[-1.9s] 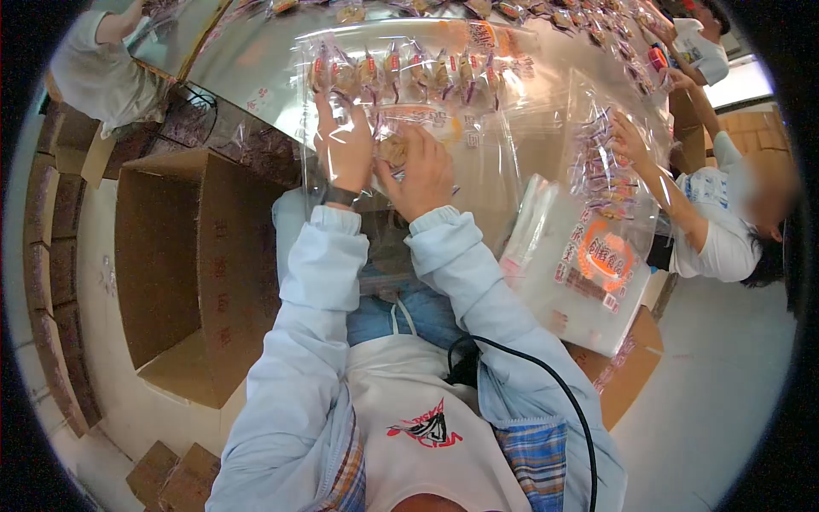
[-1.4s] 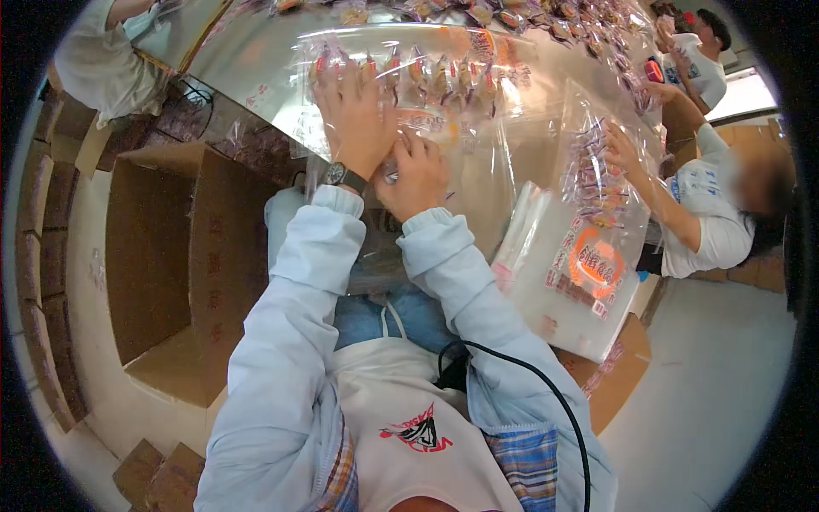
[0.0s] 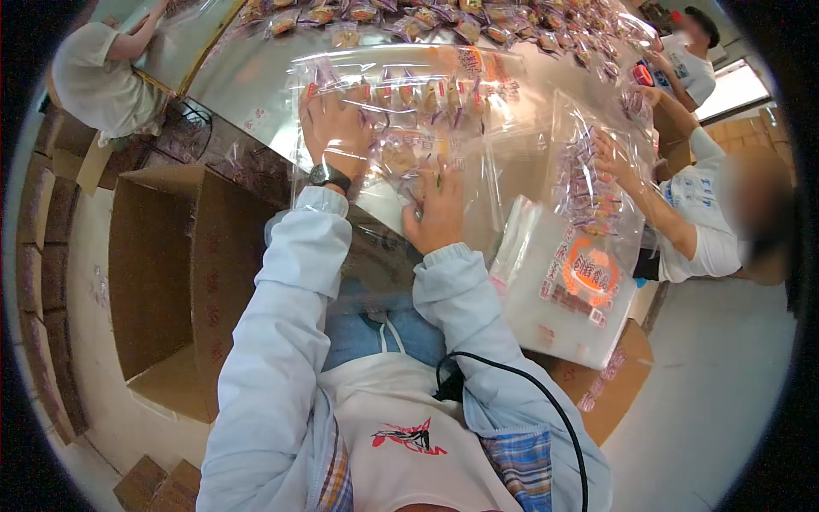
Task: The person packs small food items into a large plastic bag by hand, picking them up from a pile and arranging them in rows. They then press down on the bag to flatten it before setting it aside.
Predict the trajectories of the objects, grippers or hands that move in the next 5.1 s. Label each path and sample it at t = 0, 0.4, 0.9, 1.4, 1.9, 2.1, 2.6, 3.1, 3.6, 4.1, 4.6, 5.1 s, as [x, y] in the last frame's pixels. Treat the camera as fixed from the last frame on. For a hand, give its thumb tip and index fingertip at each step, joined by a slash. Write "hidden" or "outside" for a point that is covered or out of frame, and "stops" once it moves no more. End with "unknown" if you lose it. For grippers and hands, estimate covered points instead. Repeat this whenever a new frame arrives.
large clear plastic bag: [394, 166] [394, 166] [386, 163] [382, 154] [383, 151] [379, 152] [381, 149] [381, 147] [380, 146] [372, 150] [366, 148] [363, 145]
small cake in purple-edged wrapper: [399, 159] [395, 156] hidden hidden hidden hidden [358, 131] stops
left hand: [372, 117]/[360, 88] [373, 120]/[347, 88] [366, 124]/[357, 91] [361, 110]/[345, 88] [356, 109]/[350, 88] [355, 110]/[346, 89] [366, 103]/[347, 79] [377, 105]/[369, 74] [382, 98]/[370, 75] [347, 106]/[341, 75] [346, 108]/[347, 77] [340, 97]/[331, 68]
right hand: [414, 197]/[427, 162] [407, 154]/[427, 133] [372, 127]/[384, 93] [380, 109]/[385, 79] [375, 113]/[376, 86] [372, 113]/[368, 92] [405, 105]/[404, 75] [409, 107]/[400, 89] [389, 114]/[402, 84] [391, 104]/[394, 71] [370, 98]/[368, 70] [363, 110]/[361, 83]

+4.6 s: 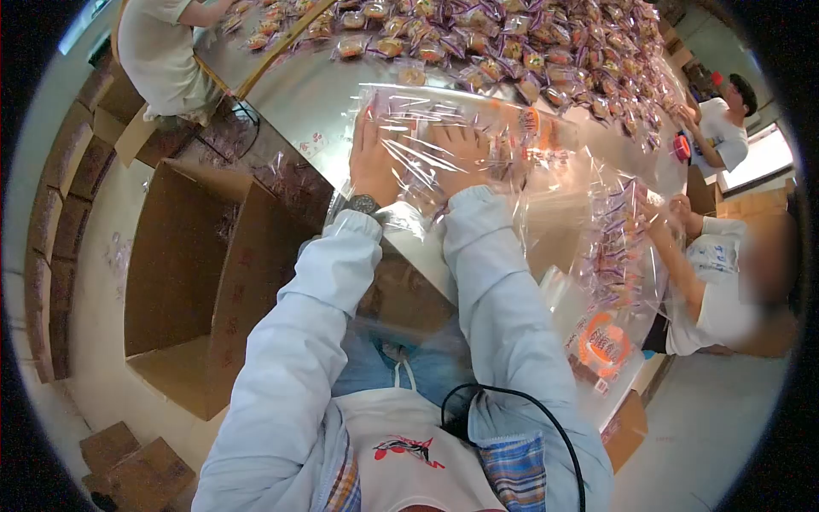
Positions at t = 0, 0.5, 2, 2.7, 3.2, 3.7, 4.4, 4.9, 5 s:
small cake in purple-edged wrapper: [417, 202] [417, 202] [471, 193] [486, 222] [487, 218] [481, 220] [497, 214] [482, 200] [477, 208]
left hand: [406, 154]/[413, 123] [402, 142]/[399, 111] [426, 148]/[425, 122] [442, 152]/[416, 124] [437, 154]/[424, 121] [439, 152]/[426, 119] [438, 163]/[450, 133] [448, 150]/[456, 129] [448, 154]/[456, 132]
right hand: [430, 147]/[433, 119] [423, 161]/[426, 133] [418, 197]/[427, 173] [444, 219]/[460, 194] [445, 220]/[460, 193] [443, 220]/[458, 193] [453, 203]/[471, 182] [447, 203]/[458, 180] [440, 217]/[451, 192]

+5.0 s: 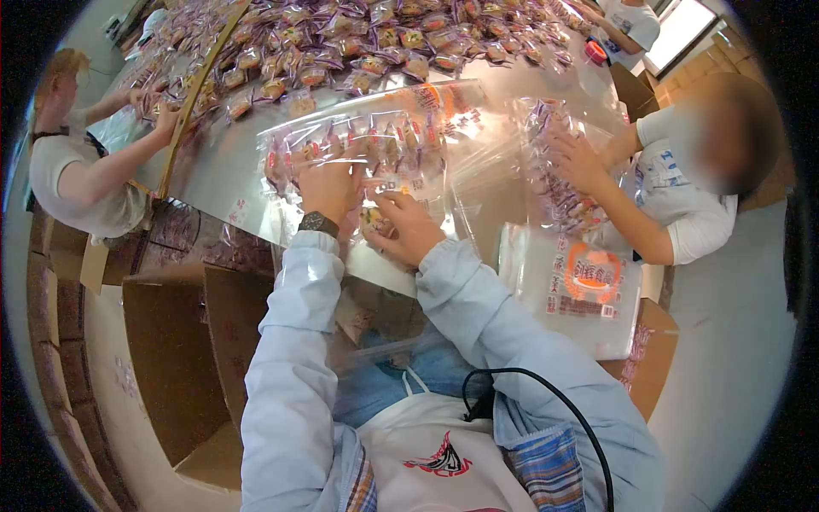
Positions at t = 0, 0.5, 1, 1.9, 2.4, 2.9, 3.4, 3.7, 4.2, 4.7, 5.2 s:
small cake in purple-edged wrapper: [377, 218] [378, 183] [356, 164] [354, 143] hidden hidden hidden hidden hidden hidden hidden
left hand: [358, 167]/[357, 143] [345, 169]/[355, 139] [340, 175]/[335, 172] [351, 160]/[339, 134] [342, 158]/[335, 135] [345, 159]/[335, 136] [354, 158]/[352, 121] [359, 154]/[353, 118] [357, 146]/[352, 118] [358, 150]/[358, 117] [365, 159]/[371, 127]
right hand: [373, 229]/[373, 201] [374, 194]/[385, 173] [360, 182]/[361, 149] [359, 154]/[359, 134] [360, 151]/[356, 128] [362, 150]/[353, 121] [365, 146]/[363, 122] [370, 153]/[373, 127] [378, 145]/[376, 119] [373, 148]/[368, 124] [384, 157]/[379, 133]

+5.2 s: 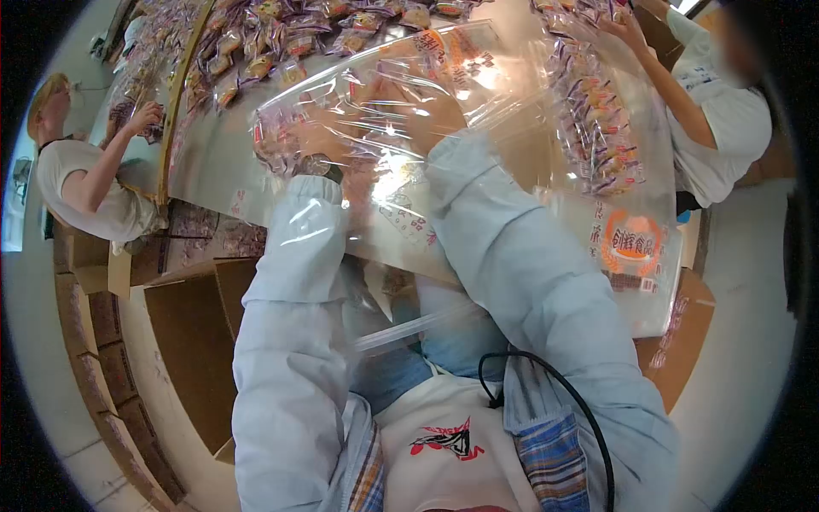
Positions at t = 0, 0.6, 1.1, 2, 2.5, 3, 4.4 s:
large clear plastic bag: [377, 192] [368, 189] [376, 180] [377, 178] [369, 182] [370, 194] [372, 174]
left hand: [368, 125]/[370, 89] [371, 115]/[359, 86] [383, 112]/[379, 81] [418, 101]/[419, 66] [421, 100]/[424, 68] [364, 166]/[348, 150] [350, 171]/[312, 148]
right hand: [386, 122]/[376, 96] [395, 99]/[387, 73] [425, 263]/[409, 251] [494, 217]/[493, 205] [457, 295]/[450, 288] [391, 238]/[383, 195] [307, 130]/[304, 98]

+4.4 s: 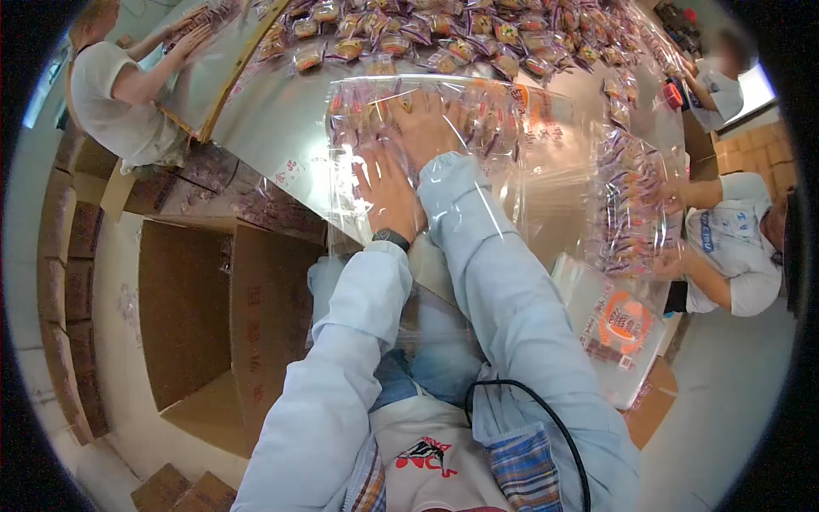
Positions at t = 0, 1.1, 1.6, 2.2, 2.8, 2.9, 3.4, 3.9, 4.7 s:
small cake in purple-edged wrapper: hidden hidden hidden hidden hidden hidden [605, 161] [493, 242] [552, 250]
small cake in purple-edged wrapper: hidden hidden hidden hidden hidden hidden [608, 169] [531, 269] [531, 269]
small cake in purple-edged wrapper: hidden hidden hidden hidden hidden hidden [618, 148] [556, 226] [543, 208]
left hand: [409, 184]/[382, 149] [419, 182]/[396, 148] [421, 182]/[397, 147] [419, 183]/[399, 148] [420, 183]/[400, 148] [420, 183]/[401, 147] [419, 187]/[402, 163] [433, 300]/[426, 250] [469, 309]/[462, 281]
right hand: [385, 130]/[394, 100] [429, 341]/[405, 309] [454, 59]/[484, 24] [460, 78]/[478, 39] [484, 56]/[502, 25] [496, 60]/[515, 28] [593, 168]/[600, 153] [575, 227]/[576, 199] [528, 254]/[553, 215]

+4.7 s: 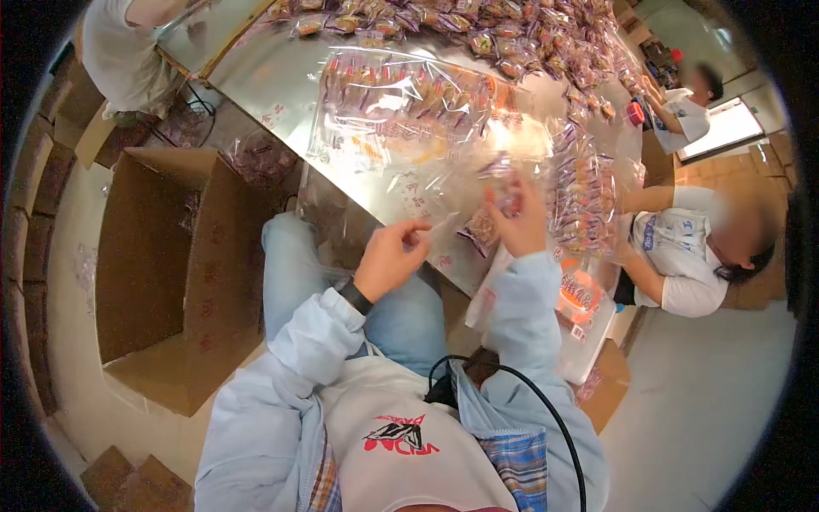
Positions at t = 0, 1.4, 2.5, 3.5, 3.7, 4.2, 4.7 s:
small cake in purple-edged wrapper: [507, 196] [365, 224] [379, 137] [352, 139] [352, 139] [362, 145] [362, 143]
left hand: [429, 245]/[423, 223] [333, 168]/[341, 150] [314, 253]/[302, 226] [318, 238]/[305, 221] stops
right hand: [484, 203]/[508, 172] [384, 244]/[361, 203] [390, 130]/[409, 92] [364, 118]/[379, 79] [364, 112]/[388, 73] [386, 126]/[404, 96] [376, 135]/[380, 107]

